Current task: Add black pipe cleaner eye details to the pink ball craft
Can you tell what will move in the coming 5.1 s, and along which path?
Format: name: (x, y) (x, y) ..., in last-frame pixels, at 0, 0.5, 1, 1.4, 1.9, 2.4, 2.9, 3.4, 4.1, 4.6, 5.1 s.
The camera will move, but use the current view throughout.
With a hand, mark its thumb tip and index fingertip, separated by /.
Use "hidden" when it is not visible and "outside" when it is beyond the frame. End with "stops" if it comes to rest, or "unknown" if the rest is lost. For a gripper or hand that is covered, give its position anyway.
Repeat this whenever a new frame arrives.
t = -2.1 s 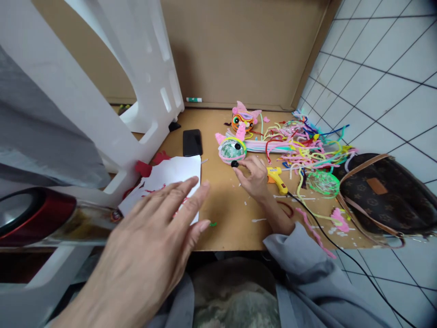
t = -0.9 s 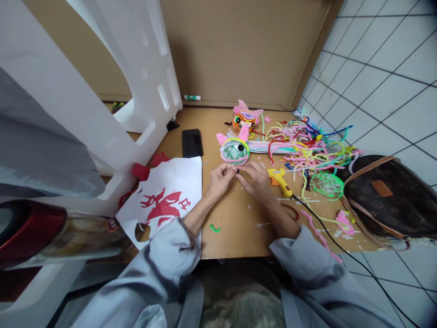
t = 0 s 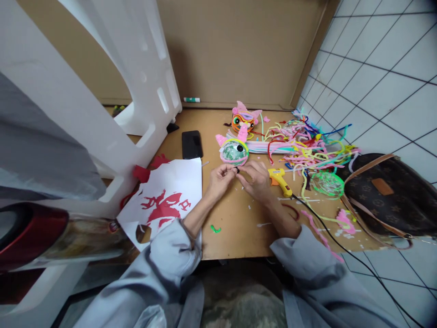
small black pipe cleaner coil: (237, 169) (237, 169) (236, 170) (238, 169) (237, 169) (238, 172) (236, 169) hidden hidden hidden (233, 180)
small white paper piece: hidden hidden hidden hidden hidden hidden hidden (244, 186) (244, 174) stops
right hand: (237, 173)/(236, 171) (236, 173)/(236, 170) (237, 174)/(236, 172) (237, 173)/(236, 170) (236, 173)/(236, 168) (237, 173)/(234, 171) (240, 170)/(236, 169) (246, 174)/(245, 177) (242, 172)/(244, 174) stops

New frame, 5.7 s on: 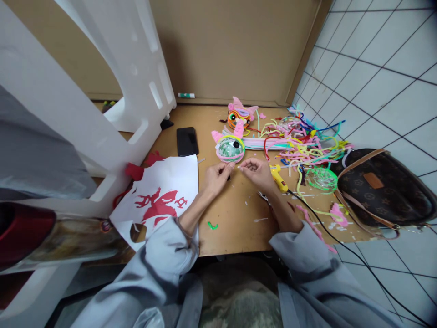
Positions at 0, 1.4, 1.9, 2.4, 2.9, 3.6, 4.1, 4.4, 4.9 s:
small white paper piece: (237, 166) (238, 170) (232, 169) (245, 161) (240, 169) stops
left hand: (233, 165)/(228, 178) (237, 170)/(234, 175) (230, 164)/(225, 169) (248, 185)/(248, 187) (239, 167)/(236, 169) (235, 165)/(233, 168) (239, 169)/(238, 169) stops
right hand: (238, 169)/(241, 169) (236, 172)/(239, 174) (235, 171)/(235, 174) (245, 163)/(246, 157) (240, 171)/(242, 164) (240, 168)/(242, 170) stops

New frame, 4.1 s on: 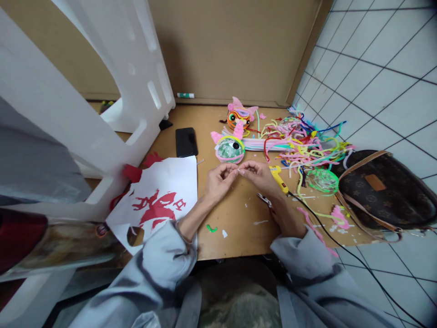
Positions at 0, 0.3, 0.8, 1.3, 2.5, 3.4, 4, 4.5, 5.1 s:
small white paper piece: (238, 169) (238, 169) (238, 169) (238, 170) (239, 170) (229, 160) stops
red-handled scissors: (266, 201) (266, 201) (266, 201) (266, 201) (272, 209) (246, 175) (233, 176) (235, 177) (237, 177)
left hand: (239, 171)/(238, 170) (239, 171)/(238, 171) (239, 170)/(236, 172) (238, 171)/(235, 173) (240, 175)/(236, 175) (231, 164)/(227, 164) (226, 160)/(224, 162) (228, 161)/(227, 163) (228, 161)/(227, 164)
right hand: (238, 171)/(239, 172) (238, 171)/(241, 170) (238, 171)/(239, 172) (239, 171)/(241, 174) (276, 221)/(270, 202) (234, 174)/(241, 164) (223, 179)/(227, 171) stops

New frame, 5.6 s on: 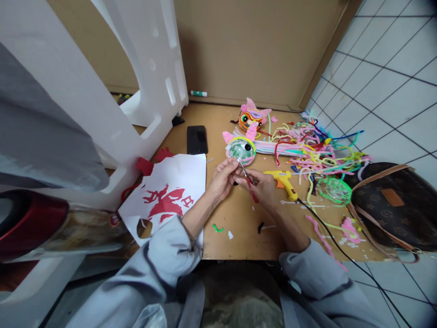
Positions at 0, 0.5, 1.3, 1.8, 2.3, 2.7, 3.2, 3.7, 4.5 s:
right hand: (236, 181)/(237, 179) (237, 181)/(238, 181) (237, 182)/(241, 184) (237, 182)/(243, 186) (237, 182)/(243, 186) (237, 182)/(244, 187) (237, 183)/(244, 187) (240, 180)/(244, 182) (245, 185)/(248, 188)

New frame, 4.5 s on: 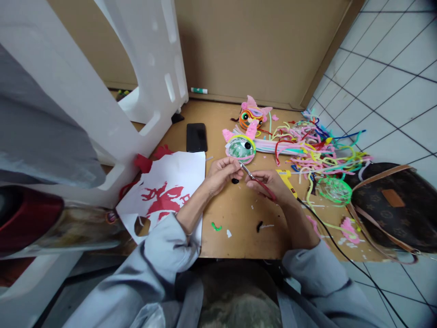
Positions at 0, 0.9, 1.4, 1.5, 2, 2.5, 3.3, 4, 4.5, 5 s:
left hand: (243, 166)/(239, 169) (242, 163)/(239, 167) (244, 165)/(240, 167) (244, 164)/(240, 166) (243, 164)/(239, 166) (242, 164)/(239, 167) (243, 172)/(239, 173) (242, 174)/(238, 175) (241, 165)/(240, 167) (246, 167)/(242, 169)
right hand: (245, 184)/(247, 187) (243, 186)/(246, 185) (241, 184)/(244, 183) (241, 184)/(245, 184) (241, 184)/(246, 186) (243, 185)/(246, 184) (246, 190)/(251, 190) (247, 193)/(250, 190) (246, 188)/(250, 187) (245, 187)/(249, 187)

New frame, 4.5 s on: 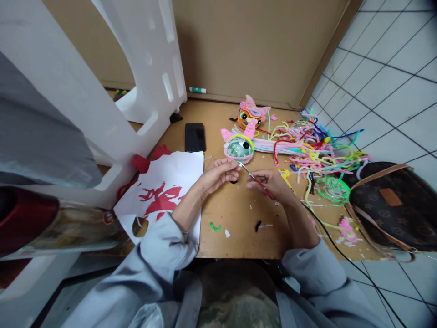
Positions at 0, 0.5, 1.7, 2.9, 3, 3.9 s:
small white paper piece: (240, 164) (239, 164) (240, 165) (248, 173) (249, 174) (242, 164)
red-handled scissors: (256, 180) (255, 180) (256, 181) (260, 171) (260, 171) (258, 174)
left hand: (240, 165)/(238, 167) (244, 167)/(241, 168) (244, 169)/(239, 171) (251, 178)/(246, 176) (251, 179)/(247, 177) (244, 166)/(242, 168)
right hand: (244, 187)/(248, 186) (243, 187)/(247, 186) (244, 186)/(247, 187) (247, 176)/(250, 171) stops

